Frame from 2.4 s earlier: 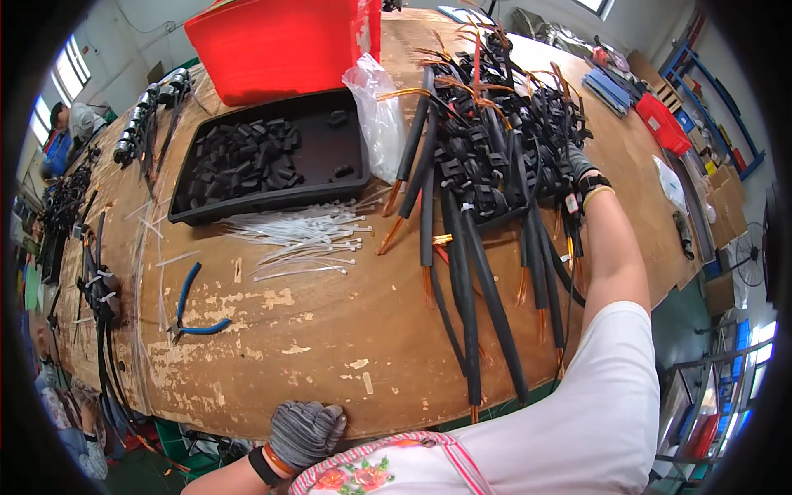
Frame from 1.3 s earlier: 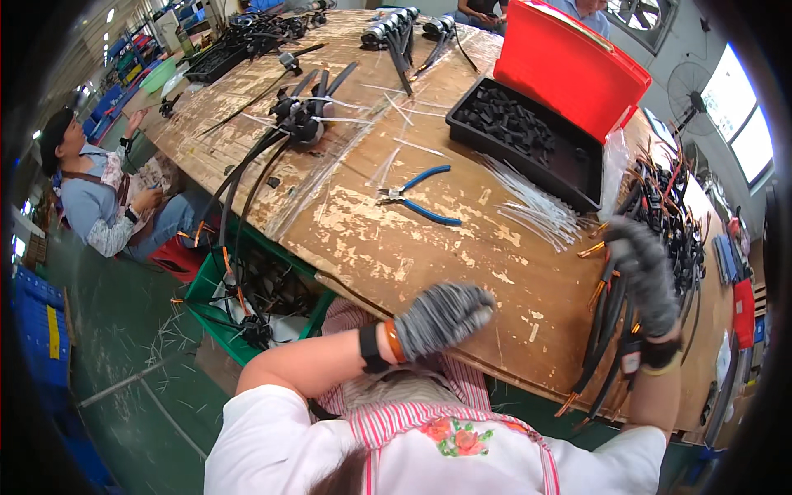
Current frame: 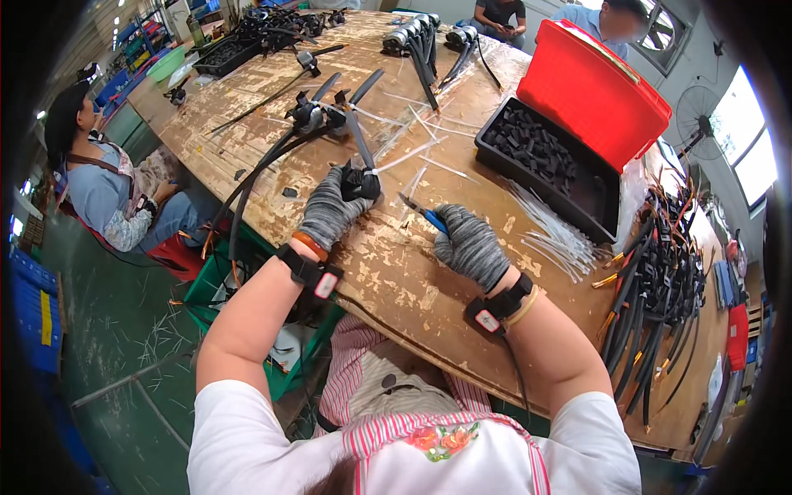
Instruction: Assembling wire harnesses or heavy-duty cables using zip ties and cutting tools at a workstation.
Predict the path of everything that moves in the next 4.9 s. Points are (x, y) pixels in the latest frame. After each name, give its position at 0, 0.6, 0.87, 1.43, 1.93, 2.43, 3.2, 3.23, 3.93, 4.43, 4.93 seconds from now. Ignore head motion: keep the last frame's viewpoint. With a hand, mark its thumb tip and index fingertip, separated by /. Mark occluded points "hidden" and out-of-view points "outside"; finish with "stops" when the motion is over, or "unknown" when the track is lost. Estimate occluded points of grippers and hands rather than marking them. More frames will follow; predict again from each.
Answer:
blue-handled cutting pliers: (428, 215) (404, 197) (398, 195) (428, 206) (411, 200) (390, 220) (397, 219) (397, 220) (415, 198) (457, 212) (457, 212)
black switch with sleeved cables: (360, 184) (361, 184) (360, 183) (379, 205) (410, 233) (353, 246) (360, 237) (362, 238) (338, 238) (488, 273) (556, 296)
left hand: (372, 202)/(360, 172) (371, 194)/(362, 173) (359, 189)/(357, 176) (374, 206)/(384, 191) (386, 285)/(397, 258) (379, 255)/(371, 238) (375, 251)/(357, 233) (378, 253)/(358, 234) (356, 239)/(340, 216) (403, 371)/(414, 315) (530, 344)/(524, 318)
right hand: (438, 240)/(438, 214) (408, 223)/(418, 188) (400, 213)/(410, 183) (432, 200)/(419, 195) (412, 213)/(385, 209) (393, 241)/(391, 212) (409, 230)/(393, 206) (409, 231)/(394, 210) (409, 254)/(402, 215) (538, 235)/(499, 231) (599, 291)/(557, 261)

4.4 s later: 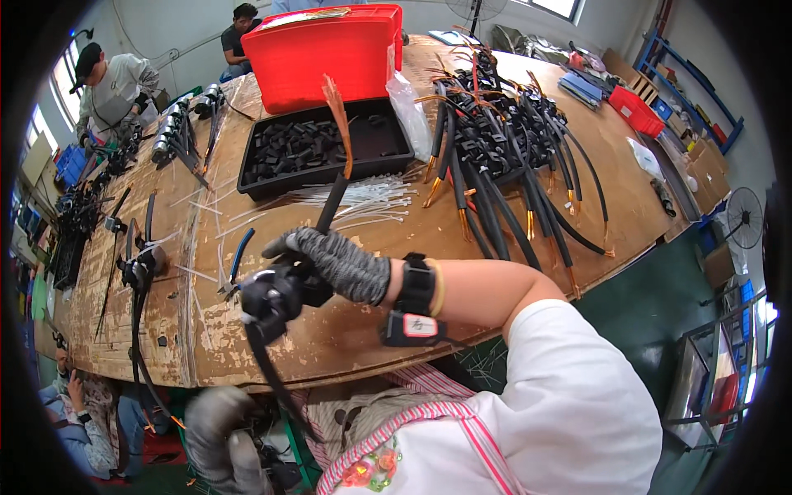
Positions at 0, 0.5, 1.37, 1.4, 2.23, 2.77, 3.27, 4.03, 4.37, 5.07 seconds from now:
blue-handled cutting pliers: (239, 270) (239, 270) (239, 270) (239, 270) (239, 270) (239, 270) (239, 270) (239, 270) (239, 270) (210, 300)
black switch with sleeved cables: (277, 297) (282, 288) (625, 102) (625, 106) (548, 135) (543, 133) hidden hidden hidden hidden
black switch with sleeved cables: (131, 275) (131, 275) (131, 275) (131, 275) (131, 275) (131, 275) (131, 275) (131, 275) (126, 300) (143, 296)
black switch with sleeved cables: (151, 262) (151, 262) (151, 262) (151, 262) (151, 262) (151, 262) (151, 262) (151, 262) (146, 273) (154, 280)
left hand: (238, 421)/(215, 379) (288, 345)/(299, 318) (367, 331)/(360, 312) (369, 333)/(361, 315) (382, 346)/(370, 331) (385, 343)/(376, 329) (393, 336)/(382, 323) (151, 356)/(133, 353) (170, 382)/(163, 376) (141, 315)/(118, 287)
right hand: (288, 235)/(267, 257) (357, 235)/(316, 240) (654, 132)/(642, 118) (645, 126)/(636, 115) (548, 136)/(548, 131) (541, 125)/(534, 128) (546, 148)/(547, 145) (361, 259)/(338, 238) (288, 275)/(268, 239) (273, 285)/(258, 261)

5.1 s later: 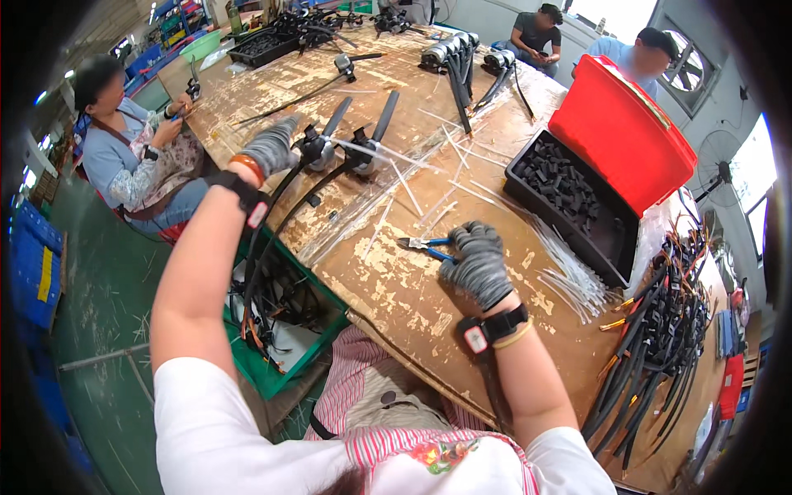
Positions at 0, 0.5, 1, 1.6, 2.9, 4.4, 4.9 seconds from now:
blue-handled cutting pliers: (429, 247) (438, 229) (409, 248) (411, 251) (439, 253) (425, 248) (420, 271)
black switch with sleeved cables: (314, 148) (273, 133) (346, 225) (355, 232) (358, 231) (370, 293) (373, 291)
left hand: (294, 159)/(294, 117) (281, 145)/(264, 127) (350, 219)/(342, 211) (366, 231)/(350, 224) (367, 234)/(354, 222) (381, 312)/(362, 288) (381, 312)/(361, 286)
right hand: (448, 264)/(454, 234) (430, 252)/(444, 215) (406, 269)/(419, 227) (409, 269)/(419, 225) (443, 230)/(427, 234) (418, 265)/(423, 239) (429, 285)/(418, 251)

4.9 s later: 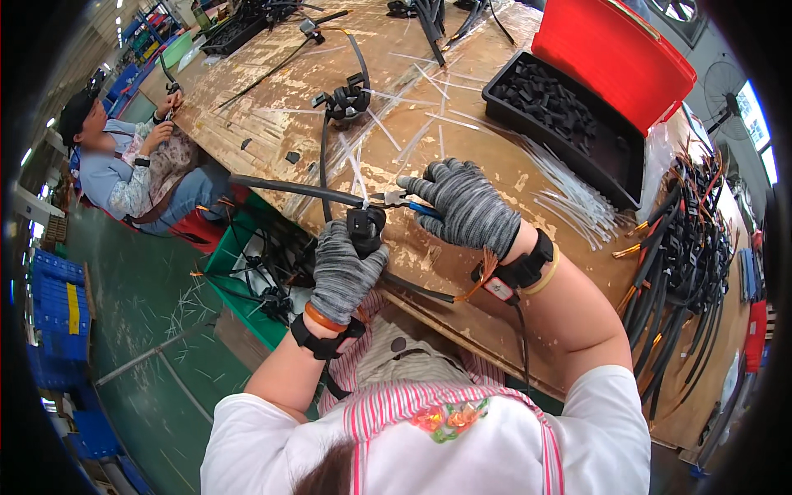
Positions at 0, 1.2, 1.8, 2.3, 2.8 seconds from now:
blue-handled cutting pliers: (408, 202) (431, 145) (435, 148) (454, 166) hidden
black switch with sleeved cables: (365, 228) (371, 227) (363, 228) (347, 216) (576, 227)
left hand: (379, 250)/(356, 226) (384, 249)/(360, 226) (328, 235)/(325, 189) (338, 220)/(344, 189) (499, 317)/(554, 263)
right hand: (422, 216)/(407, 183) (441, 161)/(431, 139) (442, 163)/(440, 137) (482, 181)/(481, 165) (546, 313)/(531, 214)

